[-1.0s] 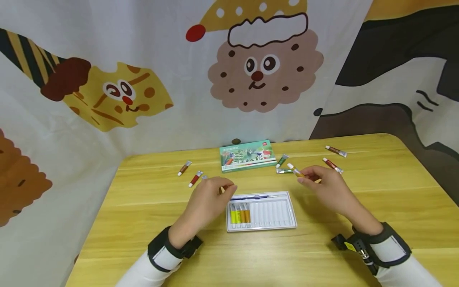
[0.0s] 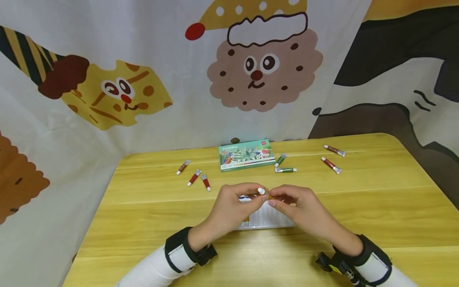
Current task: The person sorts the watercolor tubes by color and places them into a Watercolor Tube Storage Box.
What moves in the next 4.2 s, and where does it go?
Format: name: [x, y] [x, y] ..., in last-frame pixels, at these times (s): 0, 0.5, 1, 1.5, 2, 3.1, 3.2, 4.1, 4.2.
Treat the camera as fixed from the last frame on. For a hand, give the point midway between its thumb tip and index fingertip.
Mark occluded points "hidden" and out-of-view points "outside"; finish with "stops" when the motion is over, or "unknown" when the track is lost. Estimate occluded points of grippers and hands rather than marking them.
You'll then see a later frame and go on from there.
ochre yellow paint tube: [265, 194] [252, 199] hidden hidden hidden hidden hidden hidden hidden
left hand: [271, 196] [259, 202] [259, 217] [257, 222] [255, 225] [257, 220] stops
right hand: [271, 200] [289, 197] [292, 206] stops

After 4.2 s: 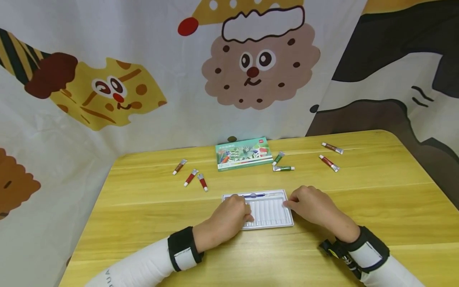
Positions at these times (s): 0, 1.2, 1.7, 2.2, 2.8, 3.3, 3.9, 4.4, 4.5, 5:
reddish-brown paint tube: [179, 167] [179, 167] [179, 167] [179, 167] [181, 165] [181, 165] [185, 164] [214, 179] [222, 184] [250, 204]
left hand: [255, 221] [252, 222] [250, 216] [218, 175] [184, 162] [182, 171] [187, 165] [218, 179] [225, 184] [253, 205]

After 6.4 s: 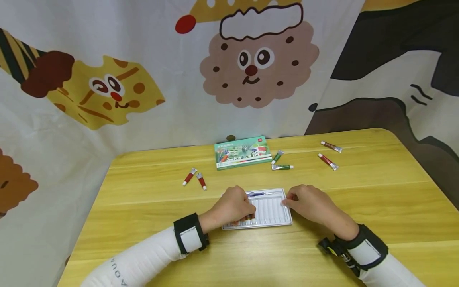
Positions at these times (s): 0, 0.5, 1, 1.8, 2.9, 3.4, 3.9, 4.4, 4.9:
dark brown paint tube: [331, 146] [331, 146] [331, 146] [331, 146] [331, 146] [328, 144] [330, 146] [317, 138] [283, 164]
left hand: [253, 215] [250, 217] [251, 218] [250, 218] [250, 217] [251, 218] [249, 215] [244, 190] [252, 182]
right hand: [288, 206] [288, 205] [288, 206] [288, 205] [312, 162] [335, 145] [337, 147] [324, 141] [290, 170]

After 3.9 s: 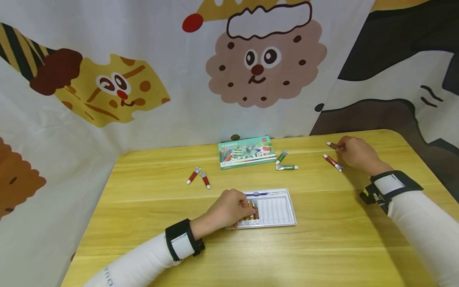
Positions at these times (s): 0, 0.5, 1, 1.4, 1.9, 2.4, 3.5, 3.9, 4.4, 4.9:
dark brown paint tube: [336, 147] [323, 139] [288, 165] [269, 185] [265, 191] hidden hidden hidden hidden [260, 211]
left hand: [253, 215] [248, 190] [257, 182] [269, 186] [268, 194] [266, 217] [262, 222] [263, 222] [262, 219] [257, 220]
right hand: [343, 148] [330, 142] [296, 171] [276, 190] [279, 194] [292, 202] stops

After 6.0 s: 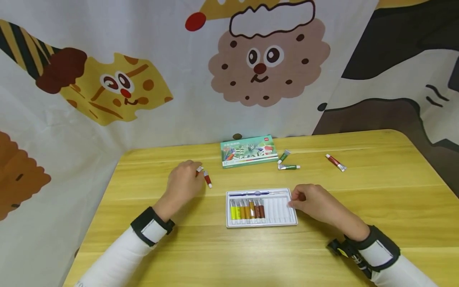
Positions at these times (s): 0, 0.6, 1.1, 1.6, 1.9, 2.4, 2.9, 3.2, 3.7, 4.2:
red paint tube: [197, 172] [198, 170] [196, 170] [222, 180] [248, 194] [259, 202] [271, 194] [271, 198] [267, 205] [266, 208]
left hand: [203, 170] [198, 174] [197, 176] [225, 180] [250, 194] [263, 202] [236, 200] [229, 208] [230, 213] [230, 214]
right hand: [294, 205] [294, 205] [294, 205] [284, 197] [268, 201] [259, 208] [272, 200] [272, 202] [268, 205] [268, 209]

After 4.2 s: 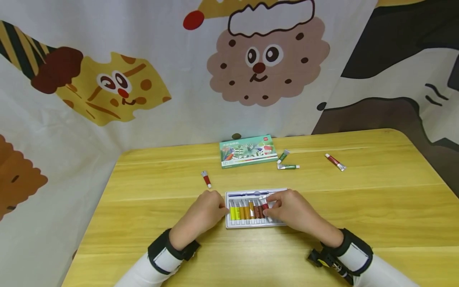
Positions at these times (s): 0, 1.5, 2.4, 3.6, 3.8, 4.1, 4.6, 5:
crimson paint tube: [207, 179] [207, 179] [206, 177] [224, 175] [237, 187] [254, 201] [258, 212] [256, 210]
left hand: [230, 215] [230, 215] [214, 186] [222, 177] [239, 188] [252, 201] [258, 211] [253, 207]
right hand: [267, 209] [272, 216] [271, 216] [271, 208] [270, 204] [265, 199] [259, 211] [259, 215]

